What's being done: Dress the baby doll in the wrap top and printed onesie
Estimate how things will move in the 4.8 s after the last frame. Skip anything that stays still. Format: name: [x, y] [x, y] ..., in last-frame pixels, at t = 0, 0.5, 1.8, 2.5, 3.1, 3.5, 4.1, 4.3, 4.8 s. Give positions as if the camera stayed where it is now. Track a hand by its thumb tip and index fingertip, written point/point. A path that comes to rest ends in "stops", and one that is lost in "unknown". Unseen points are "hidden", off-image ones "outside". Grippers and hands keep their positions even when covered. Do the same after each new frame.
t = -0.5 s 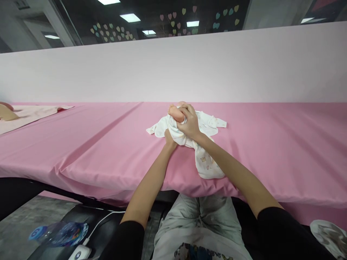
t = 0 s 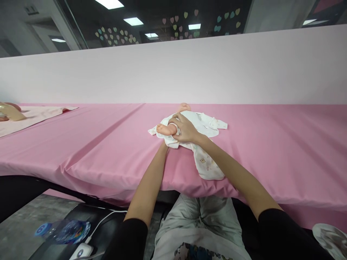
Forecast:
right hand: [174, 134]/[169, 126] [180, 154]/[171, 148] [187, 129]/[188, 132] [195, 133]/[195, 132] [198, 130]/[195, 131] [197, 136]/[194, 133] [195, 135]/[195, 129] [195, 132]/[194, 129] [198, 133]/[194, 129]

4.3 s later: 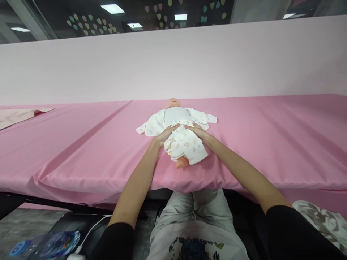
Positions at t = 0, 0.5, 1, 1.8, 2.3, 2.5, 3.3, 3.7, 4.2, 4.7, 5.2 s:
white printed baby pants: [185, 143] [186, 142] [184, 143] [183, 141] [182, 141] [182, 142] [182, 141] [181, 142] [181, 142] [180, 140] [178, 139]
left hand: [181, 125]/[186, 127] [184, 131]/[183, 123] [184, 127]/[186, 126] [185, 131]/[188, 124] [183, 129]/[187, 125] [184, 134]/[187, 126] [182, 135]/[187, 127] [180, 137]/[186, 126] [183, 138]/[186, 130] [182, 137]/[178, 131] [178, 133]/[173, 130]
right hand: [184, 128]/[182, 125] [187, 129]/[183, 125] [186, 134]/[182, 128] [186, 130]/[183, 126] [185, 137]/[180, 129] [186, 135]/[182, 128] [187, 137]/[181, 130] [189, 139]/[183, 131] [189, 141]/[183, 129] [195, 130]/[193, 126] [191, 144]/[188, 136]

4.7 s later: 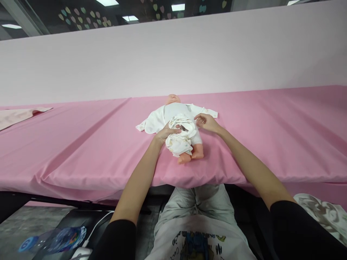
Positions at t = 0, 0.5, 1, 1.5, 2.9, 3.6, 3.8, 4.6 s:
white printed baby pants: [181, 136] [178, 135] [184, 139] [187, 136] [183, 135] [186, 136] [187, 136] [191, 136]
left hand: [182, 133]/[178, 128] [178, 129]/[174, 126] [188, 140]/[192, 131] [185, 130]/[187, 123] [180, 126]/[176, 117] [183, 130]/[182, 117] [182, 127]/[182, 119] [193, 136]/[194, 127]
right hand: [196, 125]/[193, 122] [191, 140]/[189, 132] [189, 123]/[195, 109] [187, 128]/[187, 117] [185, 131]/[189, 125] [187, 130]/[194, 119] [189, 131]/[193, 120] [201, 126]/[193, 113]

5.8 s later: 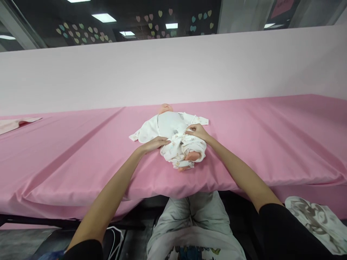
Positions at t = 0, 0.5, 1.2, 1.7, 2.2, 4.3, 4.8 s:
white printed baby pants: [183, 148] [182, 144] [180, 142] [178, 144] [176, 144] [179, 143] [180, 146]
left hand: [172, 141]/[167, 146] [163, 130]/[162, 134] [165, 126]/[167, 124] [162, 128]/[160, 133] [158, 125]/[157, 131] [157, 121]/[160, 126] [162, 130]/[161, 130]
right hand: [186, 132]/[186, 131] [192, 126]/[196, 126] [183, 125]/[187, 126] unknown

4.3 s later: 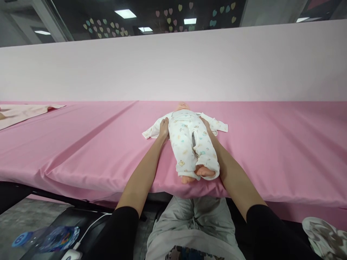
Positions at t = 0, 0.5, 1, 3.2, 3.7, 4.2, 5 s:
white long-sleeved wrap top: [185, 116] [185, 117] [186, 118] [186, 119] [187, 118] [186, 119] [183, 123]
left hand: [169, 118]/[170, 123] [173, 126]/[172, 127] [169, 122]/[166, 123] unknown

